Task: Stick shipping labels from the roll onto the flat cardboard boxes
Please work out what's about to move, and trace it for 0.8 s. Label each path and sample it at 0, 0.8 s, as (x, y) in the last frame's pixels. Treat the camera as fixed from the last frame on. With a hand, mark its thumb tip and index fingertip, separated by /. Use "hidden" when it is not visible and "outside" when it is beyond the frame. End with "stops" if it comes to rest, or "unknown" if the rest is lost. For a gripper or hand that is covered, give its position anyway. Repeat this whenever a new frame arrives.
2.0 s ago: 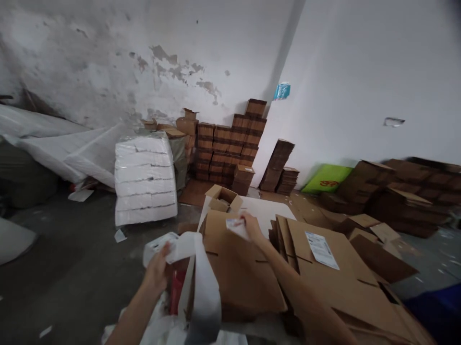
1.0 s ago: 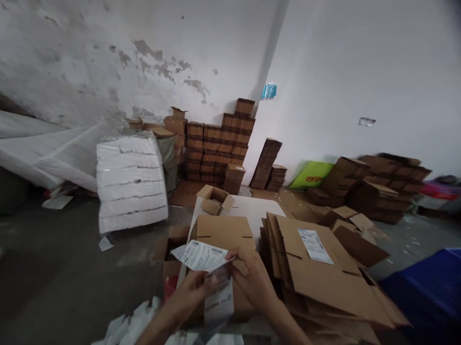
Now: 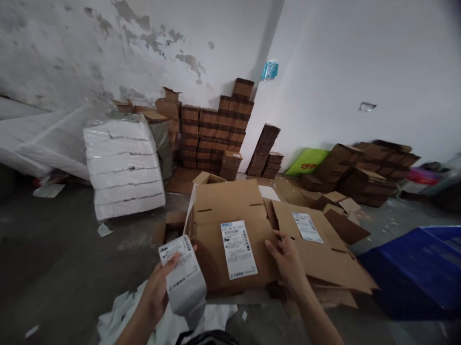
strip of shipping labels: (183, 275) (192, 269)
flat cardboard box: (260, 245) (310, 249)
white shipping label: (265, 246) (314, 252)
left hand: (183, 254)/(188, 247) (195, 260)/(208, 257)

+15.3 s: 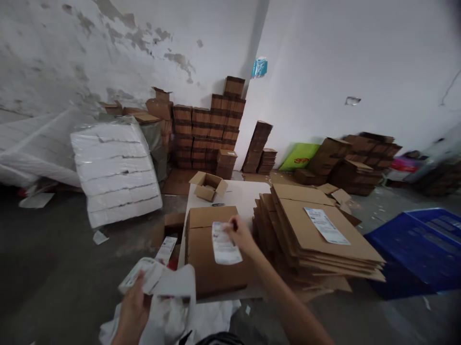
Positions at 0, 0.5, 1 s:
strip of shipping labels: (158, 280) (175, 271) (195, 261)
flat cardboard box: (216, 249) (227, 243) (334, 228)
white shipping label: (225, 243) (227, 249) (337, 232)
right hand: (228, 230)/(230, 229) (253, 239)/(260, 227) (302, 231)/(298, 221)

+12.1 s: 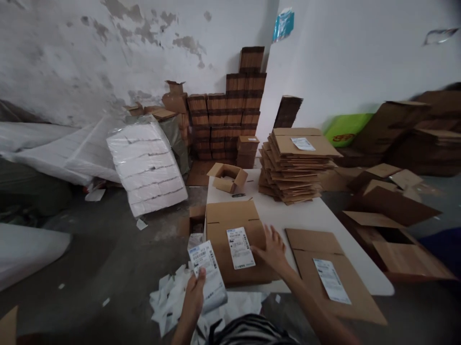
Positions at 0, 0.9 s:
strip of shipping labels: (207, 274) (217, 259)
flat cardboard box: (238, 241) (327, 266)
white shipping label: (241, 247) (335, 276)
left hand: (206, 267)/(209, 272) (222, 260)/(220, 248)
right hand: (252, 247)/(260, 230) (316, 240)/(315, 236)

